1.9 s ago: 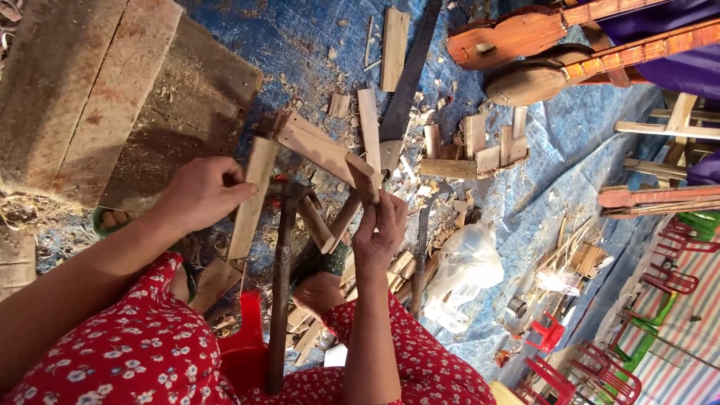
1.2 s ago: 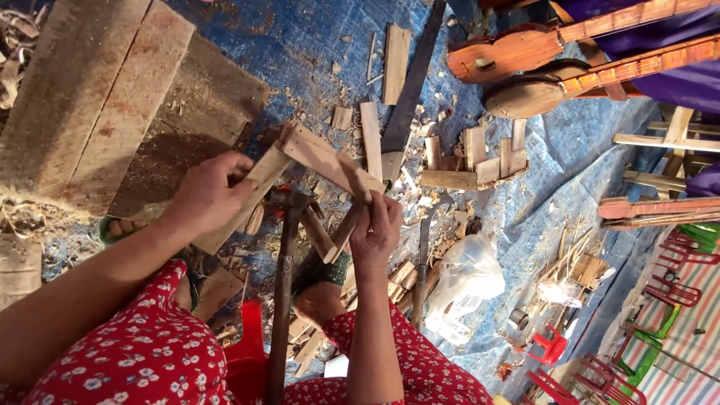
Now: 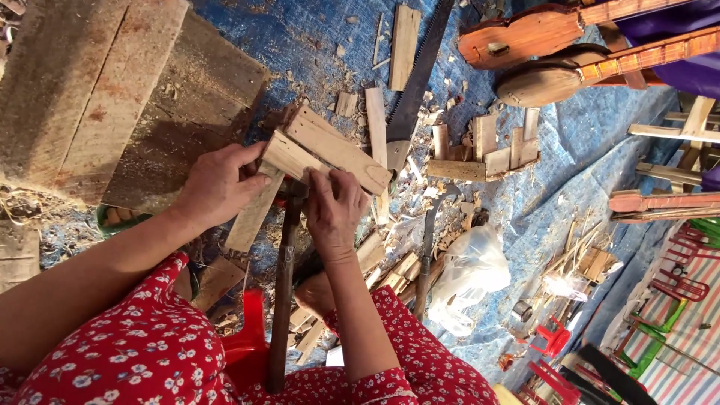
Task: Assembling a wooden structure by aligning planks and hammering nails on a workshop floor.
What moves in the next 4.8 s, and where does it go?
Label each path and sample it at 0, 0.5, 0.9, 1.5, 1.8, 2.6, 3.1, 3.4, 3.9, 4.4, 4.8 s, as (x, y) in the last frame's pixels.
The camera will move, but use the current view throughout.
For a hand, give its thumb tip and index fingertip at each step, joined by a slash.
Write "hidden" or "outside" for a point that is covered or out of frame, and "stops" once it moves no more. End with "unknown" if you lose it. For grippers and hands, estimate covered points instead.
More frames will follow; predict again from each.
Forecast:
long flat wooden slat: (255, 205) (251, 205) (252, 205) (249, 206) (249, 206) (249, 203) (152, 133) (161, 155) stops
short pale wooden slat: (306, 166) (311, 163) (311, 165) (315, 170) (316, 168) (313, 180) (470, 181) (419, 212) (487, 203) stops
nailed wooden plank frame: (338, 150) (338, 150) (338, 150) (338, 150) (338, 150) (338, 150) (338, 150) (338, 150) (361, 178) (392, 202) (371, 190)
L-shaped joined wooden piece: hidden hidden hidden hidden hidden hidden hidden hidden (297, 207) (346, 229) (311, 215)
thick wooden slat with nails: hidden hidden hidden hidden hidden hidden (252, 173) (252, 173) (284, 166) (317, 160) (307, 146)
left hand: (265, 175)/(265, 139) (265, 179)/(261, 137) (265, 179)/(266, 135) (274, 190)/(268, 138) (269, 190)/(265, 137) (267, 199)/(254, 144) (156, 126)/(150, 109) (184, 162)/(159, 117) (318, 197)/(312, 171) (380, 232)/(364, 214) (364, 218)/(335, 196)
right hand: (314, 187)/(312, 173) (318, 194)/(327, 182) (329, 202)/(339, 187) (327, 207)/(340, 186) (324, 203)/(333, 183) (311, 203)/(325, 185) (433, 189)/(440, 169) (374, 220)/(392, 203) (362, 206)/(356, 201) (362, 216)/(359, 209) (367, 215)/(371, 194)

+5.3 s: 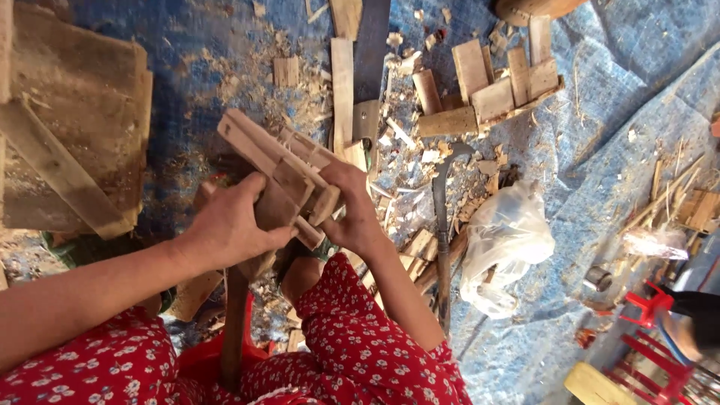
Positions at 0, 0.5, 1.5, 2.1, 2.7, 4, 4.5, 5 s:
nailed wooden plank frame: (309, 169) (370, 153) (276, 123) (276, 130) (275, 127) (262, 130) (249, 125) (243, 122)
L-shaped joined wooden piece: (281, 202) (287, 235) (283, 167) (238, 187) (283, 157) (269, 157) (264, 146) (244, 143)
thick wooden slat with nails: (257, 146) (274, 174) (222, 171) (152, 194) (196, 166) (209, 175) (200, 176) (192, 172)
left hand: (297, 240)/(274, 204) (295, 260)/(289, 205) (248, 175)/(247, 160) (195, 186)/(199, 161) (230, 153)/(222, 141) (225, 169)/(224, 135) (224, 176)/(218, 126) (216, 169)/(210, 129)
right hand: (301, 209)/(315, 178) (318, 253)/(329, 242) (294, 202)/(318, 150) (261, 245)/(262, 190) (304, 173)/(304, 145) (275, 211)/(294, 151) (278, 164)/(269, 135) (267, 151)/(263, 136)

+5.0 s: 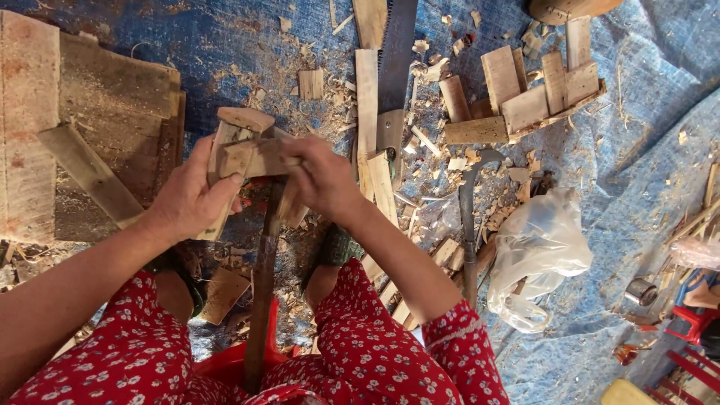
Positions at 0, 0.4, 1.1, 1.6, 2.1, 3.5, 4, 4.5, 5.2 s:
nailed wooden plank frame: (268, 135) (283, 139) (287, 145) (290, 148) (286, 197) (502, 144) (468, 166) (466, 159) (466, 159)
L-shaped joined wooden piece: (268, 159) (288, 167) (304, 194) (375, 187) stops
thick wooden slat with nails: (221, 182) (219, 182) (223, 183) (222, 185) (251, 222) (163, 230) (212, 218) (260, 223) (167, 182)
left hand: (242, 181)/(237, 142) (236, 177)/(239, 145) (234, 195)/(241, 144) (241, 159)/(238, 142) (269, 235)/(284, 212) (176, 215)/(206, 216) (227, 183)/(236, 173) (272, 211)/(279, 180) (180, 173)/(181, 145)
right hand: (291, 161)/(287, 147) (326, 183)/(335, 137) (332, 242)/(307, 190) (381, 218)/(391, 180) (289, 198)/(276, 155) (533, 115)/(543, 117) (481, 156)/(513, 124) (319, 213)/(321, 199) (293, 204)/(296, 189)

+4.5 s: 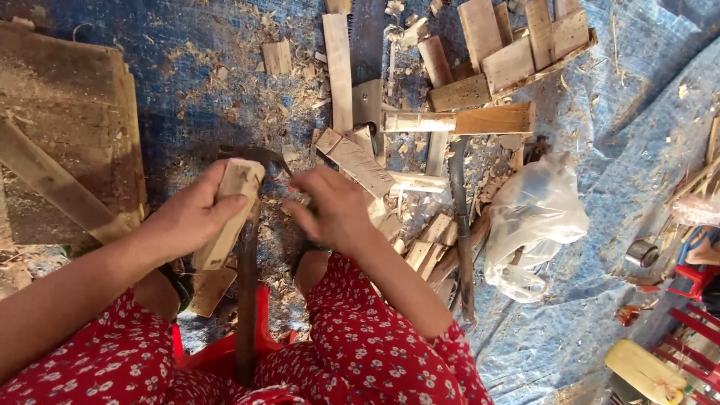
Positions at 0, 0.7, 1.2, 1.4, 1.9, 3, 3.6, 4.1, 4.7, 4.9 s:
thick wooden slat with nails: (228, 214) (119, 176) (58, 118) (60, 98) (56, 100) (55, 103) (52, 98) (213, 165) (185, 150) (195, 146)
claw hammer with wooden handle: (248, 253) (248, 253) (243, 197) (154, 52) (143, 106) (151, 127) (191, 140) (270, 239) (332, 239) (344, 228)
left hand: (240, 201)/(247, 167) (130, 166)/(130, 135) (79, 137)/(41, 60) (85, 147)/(35, 65) (4, 115)/(26, 106) (11, 116)/(11, 113) (41, 149)/(37, 103) (215, 185)/(205, 152) (207, 144)/(188, 97) (224, 145)/(203, 95)
right hand: (289, 200)/(291, 185) (266, 192)/(270, 176) (238, 160)/(245, 122) (195, 99)/(192, 48) (136, 95)/(93, 49) (144, 121)/(92, 88) (189, 146)/(144, 101) (266, 188)/(275, 187) (319, 242)/(300, 225) (327, 221)/(318, 202)

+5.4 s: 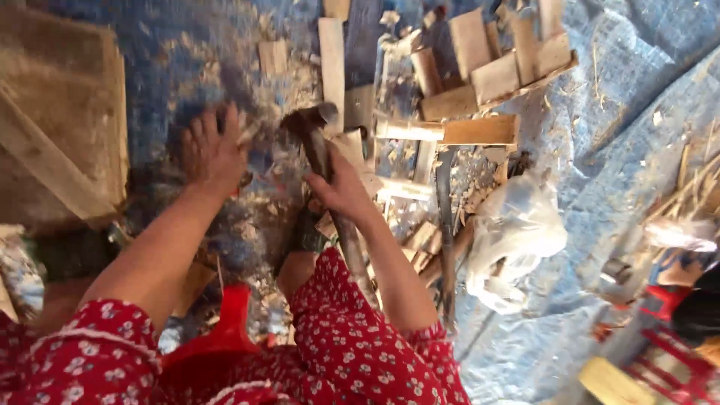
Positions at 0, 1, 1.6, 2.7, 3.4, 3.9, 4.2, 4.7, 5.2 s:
thick wooden slat with nails: (231, 141) (224, 142) (226, 151) (211, 132) (171, 134) (171, 134) (171, 134) (207, 132) (212, 124)
claw hammer with wooden handle: (332, 191) (302, 185) (305, 194) (352, 194) (324, 194) (318, 192) (317, 177) (294, 167) (316, 180)
left hand: (246, 148)/(233, 104) (258, 140)/(238, 101) (262, 153)/(252, 111) (244, 130)/(215, 85) (252, 147)/(254, 144) outside (140, 109)/(134, 87) (238, 138)/(216, 113) (246, 136)/(227, 111)
right hand: (306, 177)/(325, 139) (262, 166)/(279, 135) (276, 184)/(296, 147) (340, 192)/(333, 156) (316, 187)/(310, 144) (306, 190)/(309, 141) (301, 162)/(314, 122) (233, 132)/(248, 91) (275, 148)/(289, 113)

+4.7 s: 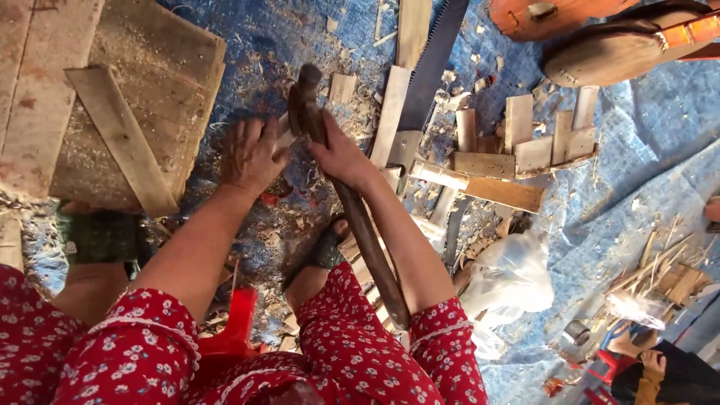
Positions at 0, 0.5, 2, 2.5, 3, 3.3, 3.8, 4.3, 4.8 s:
thick wooden slat with nails: (270, 141) (278, 134) (266, 137) (269, 139) (267, 138) (271, 139) (274, 140) (287, 125) (272, 158)
claw hammer with wooden handle: (347, 191) (366, 208) (346, 212) (389, 189) (374, 207) (370, 216) (451, 146) (475, 102) (415, 184)
left hand: (286, 147)/(273, 120) (295, 147)/(284, 121) (310, 131)/(310, 102) (298, 132)/(300, 95) (299, 135)/(304, 96) (298, 126)/(306, 95) (302, 134)/(303, 96) (307, 115)/(308, 105) (286, 142)/(274, 133)
right hand: (297, 146)/(315, 110) (334, 170)/(347, 138) (336, 223)/(343, 184) (377, 198)/(385, 166) (347, 219)/(363, 221) (343, 225)/(356, 237) (455, 132)/(462, 150) (501, 104)/(515, 100) (398, 195)/(410, 188)

